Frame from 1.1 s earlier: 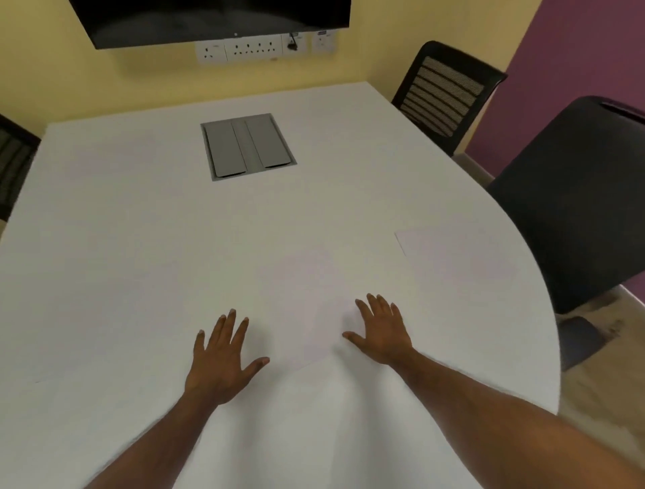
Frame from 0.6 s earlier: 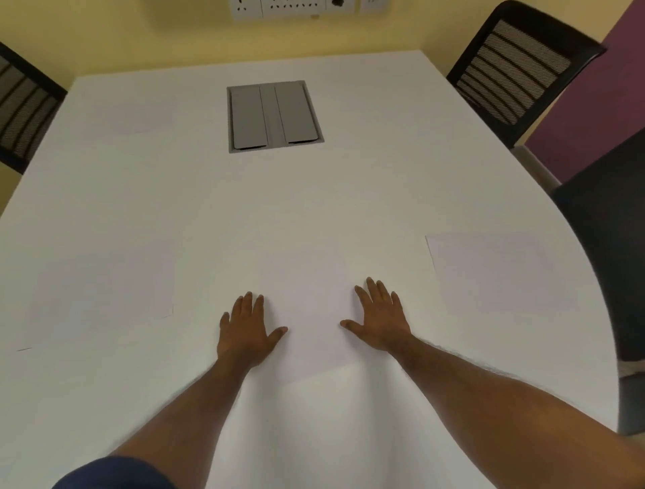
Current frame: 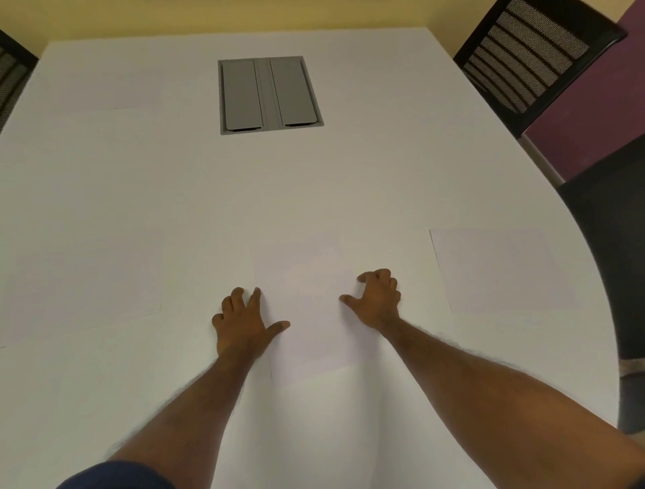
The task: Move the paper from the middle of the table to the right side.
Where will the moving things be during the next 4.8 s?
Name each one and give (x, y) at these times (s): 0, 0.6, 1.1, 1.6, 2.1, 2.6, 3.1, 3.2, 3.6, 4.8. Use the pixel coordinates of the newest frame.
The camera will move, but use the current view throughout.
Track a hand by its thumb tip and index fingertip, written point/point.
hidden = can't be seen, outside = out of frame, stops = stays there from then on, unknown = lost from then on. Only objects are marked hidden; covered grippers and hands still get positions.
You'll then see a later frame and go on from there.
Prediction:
white sheet of paper: (311, 305) (310, 302) (316, 303) (364, 331) (548, 423) outside outside outside outside outside
left hand: (286, 319)/(254, 286) (284, 317)/(248, 290) (281, 307)/(282, 314) (307, 320)/(300, 340) (480, 412)/(463, 437) outside outside outside outside outside
right hand: (342, 296)/(359, 280) (343, 289)/(348, 282) (359, 296)/(360, 291) (425, 337)/(430, 351) outside outside outside outside outside outside

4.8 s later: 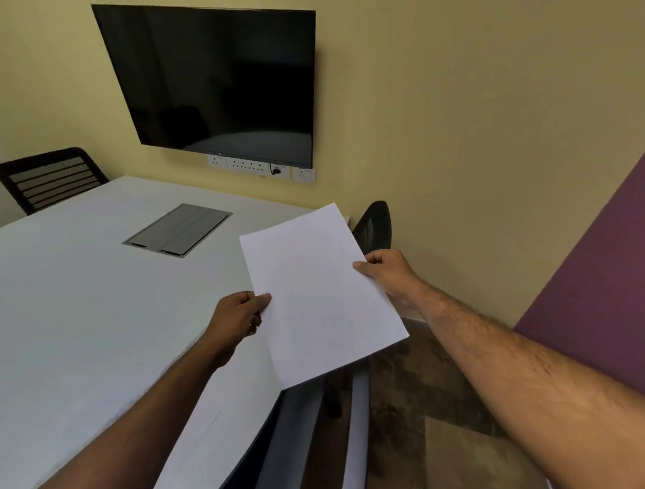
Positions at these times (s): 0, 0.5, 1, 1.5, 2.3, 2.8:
white sheet of paper: (317, 292) (337, 252) (306, 225) (293, 223) (274, 253) (268, 260)
left hand: (269, 296)/(258, 311) (301, 257)/(298, 269) (282, 232)/(286, 240) (276, 239)/(279, 237) (264, 268)/(260, 268) (267, 270)/(248, 270)
right hand: (354, 262)/(358, 270) (357, 228)/(359, 235) (323, 211)/(329, 219) (303, 209)/(311, 211) (287, 238)/(281, 234) (279, 247)/(274, 244)

